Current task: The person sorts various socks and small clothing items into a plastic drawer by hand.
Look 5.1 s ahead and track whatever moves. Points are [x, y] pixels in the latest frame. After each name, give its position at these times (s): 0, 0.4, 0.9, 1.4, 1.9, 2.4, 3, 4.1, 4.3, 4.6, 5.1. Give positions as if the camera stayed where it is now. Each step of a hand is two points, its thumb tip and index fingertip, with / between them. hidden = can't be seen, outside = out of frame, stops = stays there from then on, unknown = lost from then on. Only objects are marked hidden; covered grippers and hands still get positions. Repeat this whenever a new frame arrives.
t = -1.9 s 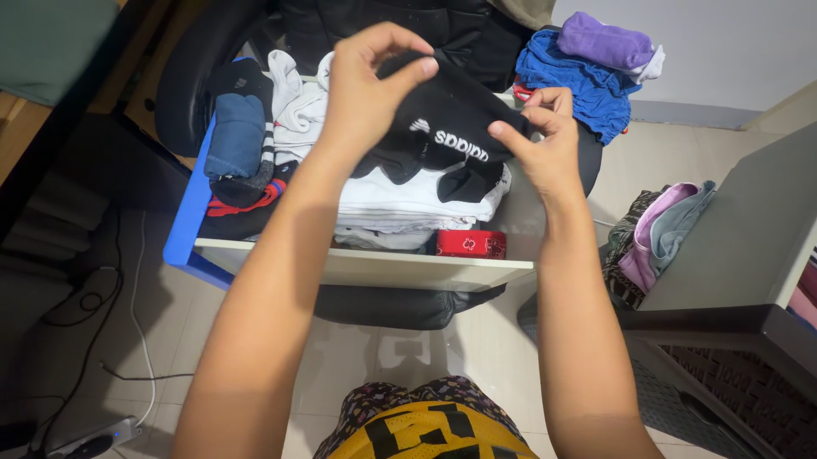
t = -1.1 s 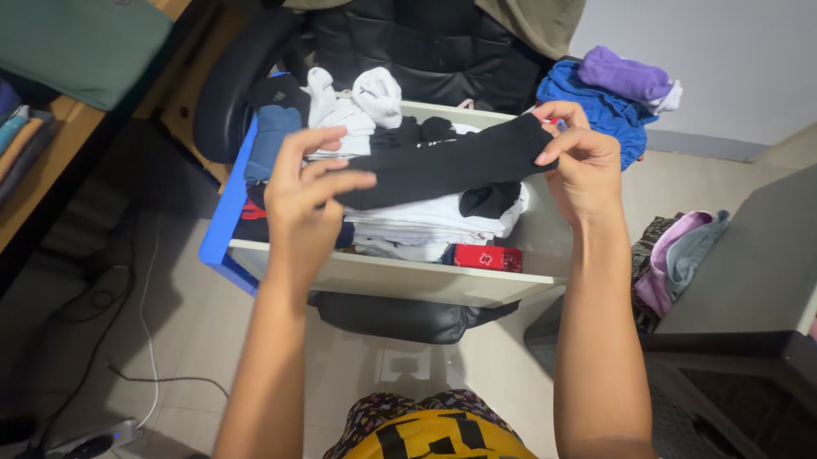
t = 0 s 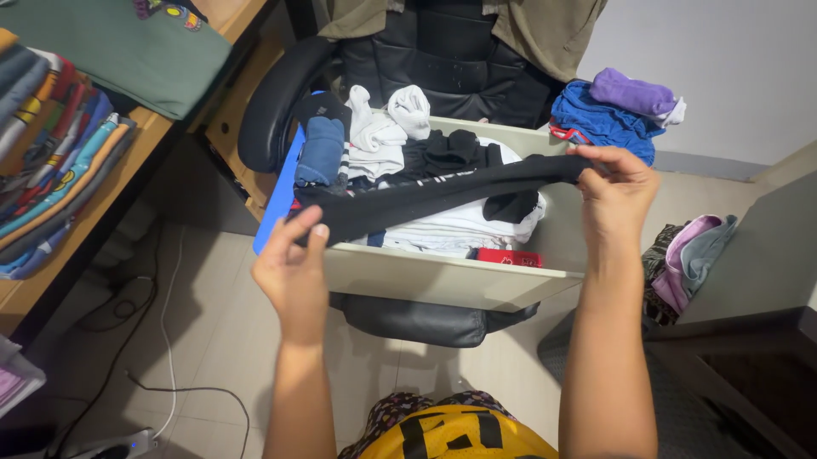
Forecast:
black sock with adidas lettering: [440, 194] [517, 226] [508, 223] [476, 222] [486, 227] [702, 275] outside outside [815, 309] stops
left hand: [325, 229]/[318, 212] [466, 326]/[479, 320] [501, 243]/[478, 221] [453, 214]/[459, 195] [461, 198]/[470, 183] [721, 260]/[706, 242] outside outside outside outside outside
right hand: [571, 166]/[580, 147] [561, 143]/[569, 135] [529, 176]/[536, 174] [518, 223]/[522, 197] [530, 206]/[523, 181] [766, 283]/outside outside outside outside outside outside

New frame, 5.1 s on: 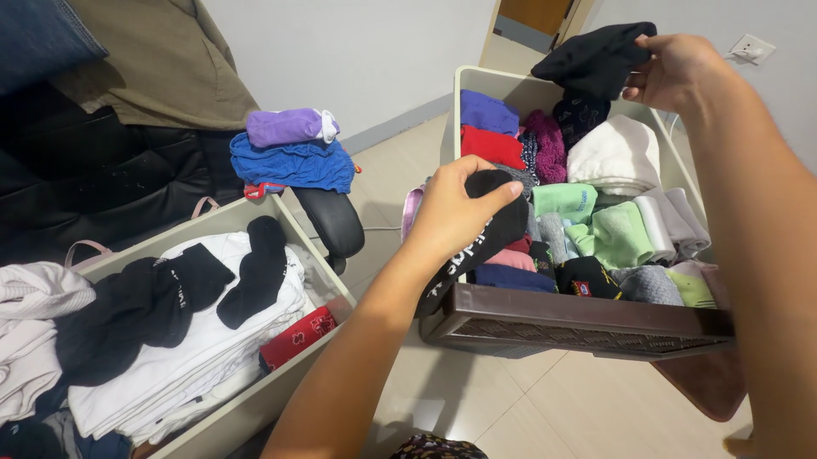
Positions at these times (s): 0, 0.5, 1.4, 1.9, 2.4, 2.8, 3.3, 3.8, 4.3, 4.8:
black sock with adidas lettering: [488, 229] [393, 203] outside outside outside outside outside outside hidden hidden
black sock with white trefoil logo: [594, 60] [499, 196] outside outside outside outside outside outside outside outside
black sock with white trefoil logo: [597, 57] [505, 197] outside outside outside outside outside outside outside outside
left hand: [519, 189]/[503, 185] [360, 179]/[356, 162] outside outside outside outside outside outside outside outside
right hand: [641, 37]/[631, 45] [536, 77]/[520, 73] [52, 452]/[64, 450] outside outside outside outside [10, 329]/outside outside outside

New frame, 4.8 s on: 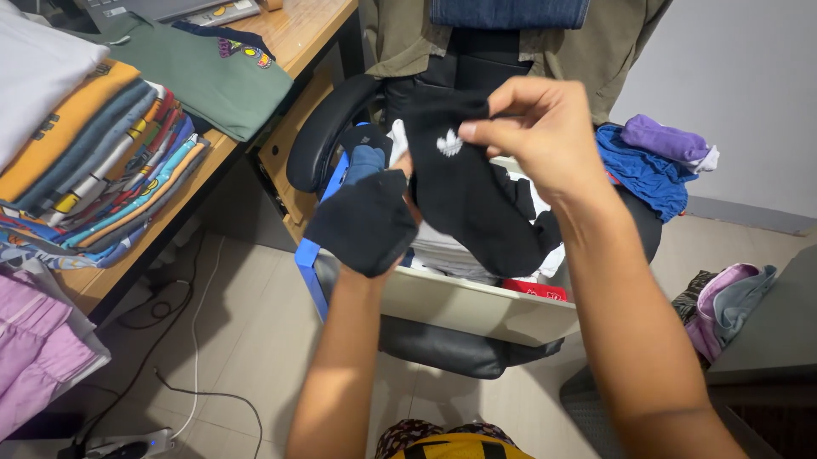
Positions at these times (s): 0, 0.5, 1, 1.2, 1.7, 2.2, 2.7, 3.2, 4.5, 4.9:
black sock with white trefoil logo: [365, 223] [392, 188] [407, 195] [406, 191] [401, 179] [428, 176] [451, 158] [446, 160] [408, 169] [417, 186]
black sock with white trefoil logo: [470, 189] [521, 170] [503, 180] [496, 180] [482, 168] [482, 169] [487, 175] [505, 162] [472, 186] [455, 192]
left hand: [401, 176]/[405, 140] [393, 188]/[411, 163] [409, 179]/[424, 165] [402, 167]/[424, 155] [394, 157]/[408, 143] [427, 144]/[432, 127] [461, 184]/[442, 163] [389, 205]/[368, 225] [391, 160]/[404, 150] [391, 150]/[422, 133]
right hand: [472, 129]/[488, 118] [531, 117]/[544, 110] [522, 136]/[533, 126] [513, 135]/[527, 129] [496, 119]/[501, 117] [482, 119]/[483, 118] [474, 115]/[475, 101] [517, 89]/[516, 76] [495, 133]/[492, 133] [462, 144]/[457, 123]

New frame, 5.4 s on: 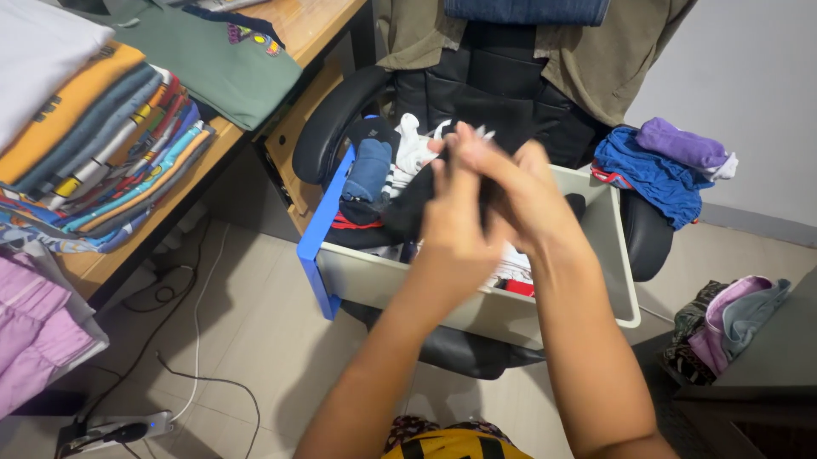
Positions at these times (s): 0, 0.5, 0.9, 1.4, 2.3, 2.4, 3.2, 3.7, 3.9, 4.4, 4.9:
black sock with white trefoil logo: [428, 191] [515, 150] [518, 161] [489, 158] [482, 174] [483, 169] [506, 185] [466, 187] [457, 189] [444, 195] [428, 176]
black sock with white trefoil logo: [483, 159] [520, 152] [524, 165] [510, 166] [495, 184] [493, 179] [512, 186] [472, 187] [465, 189] [455, 192] [482, 192]
left hand: [476, 190]/[446, 132] [448, 213]/[408, 168] [447, 202]/[417, 161] [400, 184]/[413, 177] [385, 176]/[376, 180] [373, 174]/[367, 179] [449, 206]/[434, 197] [475, 178]/[453, 134] [460, 176]/[443, 131] [412, 157]/[426, 147] [406, 156]/[422, 153]
right hand: [492, 130]/[470, 133] [567, 82]/[515, 69] [588, 112]/[548, 86] [573, 117]/[532, 89] [553, 158]/[547, 131] [567, 156]/[561, 129] [563, 125]/[520, 123] [474, 136]/[504, 116] [460, 154]/[481, 128] [468, 155]/[478, 152] [512, 148]/[514, 146]

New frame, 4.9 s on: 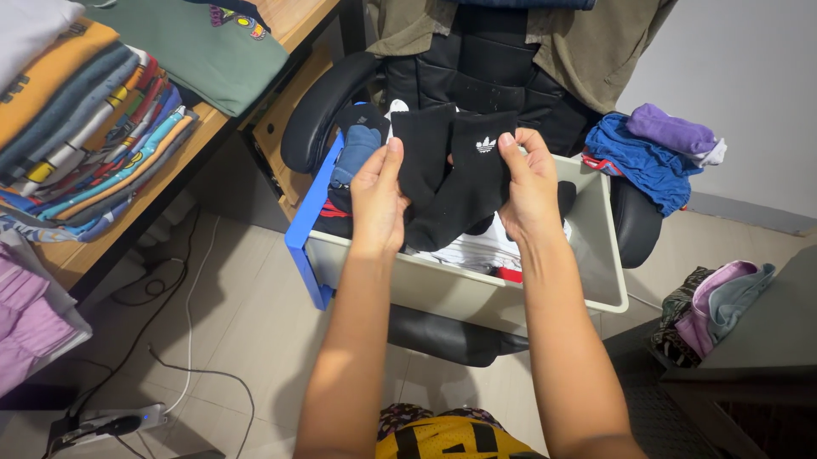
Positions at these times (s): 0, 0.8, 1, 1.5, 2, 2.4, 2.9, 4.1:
black sock with white trefoil logo: [419, 166] [425, 165] [426, 162] [431, 164] [432, 175] [444, 166] [448, 168] [413, 151]
black sock with white trefoil logo: [472, 182] [485, 175] [484, 174] [483, 176] [491, 164] [496, 158] [502, 154] [513, 154]
left hand: [396, 145]/[412, 143] [399, 130]/[406, 139] [401, 129]/[408, 136] [433, 147]/[429, 126] [424, 150]/[432, 113] [440, 160]/[420, 96] [443, 166]/[425, 101] [328, 78]/[407, 78]
right hand: [502, 137]/[504, 135] [480, 174]/[514, 88] [480, 170]/[519, 85] [483, 168]/[524, 84] [488, 169]/[528, 86] [487, 171]/[527, 85] [492, 165]/[547, 76] [547, 119]/[542, 58]

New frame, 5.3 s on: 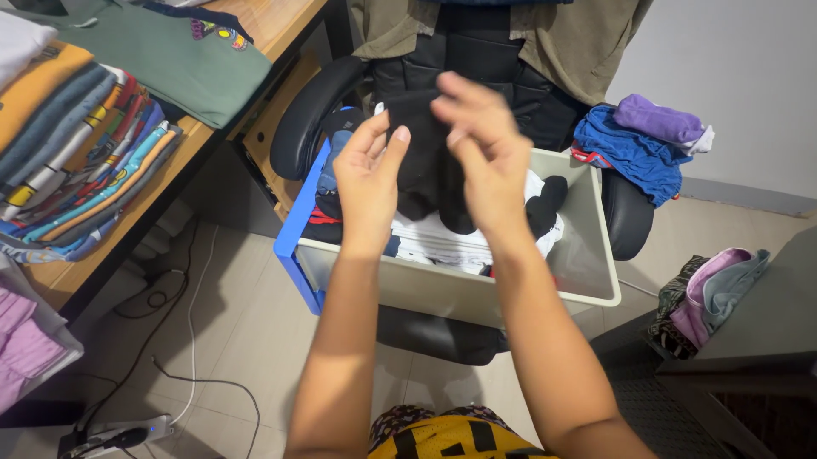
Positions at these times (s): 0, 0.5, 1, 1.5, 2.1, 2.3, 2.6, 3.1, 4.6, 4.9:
black sock with white trefoil logo: [415, 153] [440, 153] [435, 148] [451, 158] [462, 187] [502, 168] [750, 202] outside outside hidden
black sock with white trefoil logo: [447, 156] [453, 159] [447, 148] [463, 156] [467, 191] [506, 173] [756, 206] outside outside hidden
left hand: [407, 133]/[406, 107] [448, 155]/[405, 122] [458, 180]/[397, 117] [460, 230]/[460, 170] [434, 161]/[453, 144] [517, 172]/[512, 131] [718, 242]/[748, 155] outside outside [562, 218]/[571, 181]
right hand: [450, 135]/[447, 93] [465, 100]/[446, 94] [485, 86]/[449, 82] [508, 77]/[474, 68] [472, 250]/[452, 214] [533, 235]/[520, 186] [722, 278]/[744, 195] outside outside outside

